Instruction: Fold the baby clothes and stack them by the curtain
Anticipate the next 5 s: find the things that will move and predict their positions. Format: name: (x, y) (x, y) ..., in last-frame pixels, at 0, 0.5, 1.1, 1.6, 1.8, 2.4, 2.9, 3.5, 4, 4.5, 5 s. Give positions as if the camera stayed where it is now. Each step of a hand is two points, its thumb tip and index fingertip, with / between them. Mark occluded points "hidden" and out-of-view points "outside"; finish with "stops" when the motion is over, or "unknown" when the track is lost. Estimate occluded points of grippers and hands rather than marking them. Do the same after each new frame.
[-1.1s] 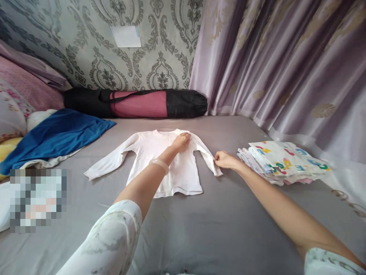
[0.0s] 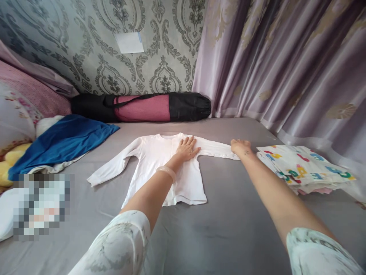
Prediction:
left hand: (200, 148)/(196, 140) (196, 150)/(196, 140) (200, 148)/(197, 140) (177, 159)/(176, 151) (163, 170)/(164, 160) (99, 167)/(96, 167) (96, 162)/(93, 165) (90, 158)/(91, 154) (137, 148)/(137, 142) (132, 151)/(129, 146) (134, 190)/(128, 196)
right hand: (227, 144)/(228, 146) (193, 143)/(196, 138) (219, 149)/(222, 143) (180, 143)/(181, 136) (174, 140)/(179, 134) (170, 140)/(172, 132) (145, 143)/(148, 137) (138, 146)/(144, 138) (151, 143)/(156, 136) (166, 138)/(166, 134) (198, 184)/(207, 194)

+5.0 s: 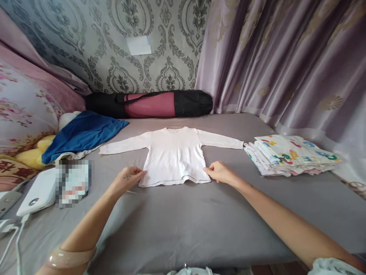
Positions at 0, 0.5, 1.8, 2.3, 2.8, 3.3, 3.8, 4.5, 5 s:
left hand: (148, 171)/(143, 177) (149, 173)/(141, 177) (151, 157)/(147, 156) (150, 147)/(147, 147) (152, 148)/(148, 147) (150, 151)/(153, 146) (169, 155)/(167, 147) (176, 171)/(174, 157) (169, 177)/(164, 162)
right hand: (204, 167)/(211, 175) (205, 170)/(209, 173) (202, 150)/(202, 150) (202, 146)/(202, 146) (200, 143)/(201, 146) (202, 145)/(203, 145) (184, 151)/(185, 143) (177, 167)/(176, 155) (176, 178)/(172, 166)

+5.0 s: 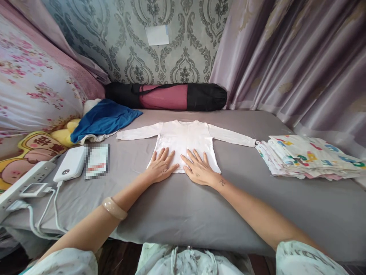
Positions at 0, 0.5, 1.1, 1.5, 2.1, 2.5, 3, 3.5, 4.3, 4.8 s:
left hand: (178, 165)/(174, 152) (177, 163)/(173, 149) (177, 164)/(172, 150) (178, 153)/(174, 151) (211, 134)/(212, 131) (217, 138)/(211, 128) (212, 132)/(210, 127) (215, 136)/(211, 128) (202, 123)/(198, 122) (177, 122)/(177, 125)
right hand: (184, 167)/(181, 156) (200, 158)/(202, 147) (200, 159)/(201, 149) (242, 137)/(238, 137) (251, 136)/(250, 135) (252, 120)/(254, 119) (250, 118)/(250, 118) (250, 114)/(252, 113) (217, 105)/(218, 106) (180, 126)/(179, 129)

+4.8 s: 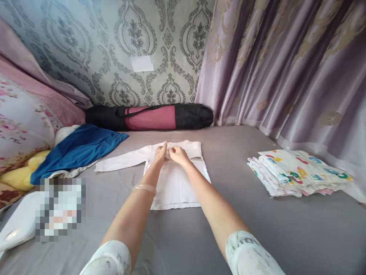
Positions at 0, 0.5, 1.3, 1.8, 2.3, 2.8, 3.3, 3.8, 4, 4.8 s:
left hand: (166, 144)/(167, 147) (167, 148)/(170, 144) (172, 151)/(170, 146) (173, 151)/(172, 146) (173, 154)/(174, 147) (174, 153)/(170, 147) (173, 151)/(169, 144) (171, 151)/(169, 145) (168, 151)/(167, 144) (161, 155)/(162, 143)
right hand: (169, 149)/(169, 152) (193, 149)/(193, 143) (189, 148)/(194, 142) (188, 149)/(192, 143) (176, 153)/(174, 147) (185, 152)/(189, 145) (190, 148)/(195, 143) (190, 147)/(195, 142) (185, 147)/(187, 141) (175, 150)/(177, 144)

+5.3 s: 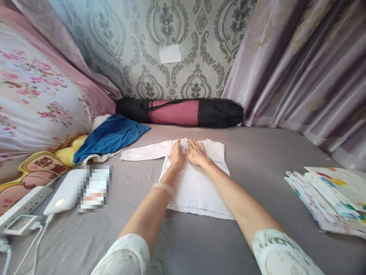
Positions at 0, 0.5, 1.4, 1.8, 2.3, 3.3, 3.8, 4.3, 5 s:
left hand: (180, 152)/(182, 140) (179, 151)/(181, 140) (174, 147)/(172, 139) (143, 146)/(143, 141) (131, 153)/(127, 153) (146, 123)/(144, 123) (188, 138)/(187, 137) (165, 145)/(165, 137) (170, 153)/(173, 147)
right hand: (188, 149)/(189, 142) (185, 148)/(187, 142) (179, 146)/(183, 140) (179, 146)/(182, 140) (167, 149)/(168, 146) (167, 152)/(170, 141) (202, 143)/(192, 145) (197, 145)/(195, 143) (207, 149)/(207, 143)

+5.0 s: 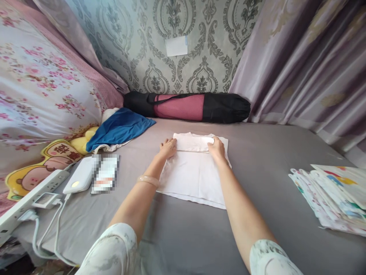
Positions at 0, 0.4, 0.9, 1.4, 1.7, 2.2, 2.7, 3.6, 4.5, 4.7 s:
left hand: (173, 147)/(177, 140) (190, 144)/(191, 139) (191, 145)/(186, 138) (185, 143)/(180, 137) (192, 142)/(190, 136) (195, 146)/(194, 139) (196, 147)/(195, 140) (190, 141)/(186, 136) (186, 156)/(186, 147) unknown
right hand: (210, 143)/(211, 138) (195, 145)/(193, 138) (197, 147)/(198, 140) (202, 146)/(208, 140) (200, 143)/(201, 136) (199, 147)/(197, 140) (202, 146)/(203, 139) (207, 142)/(210, 136) (208, 157)/(205, 148) (208, 157)/(205, 149)

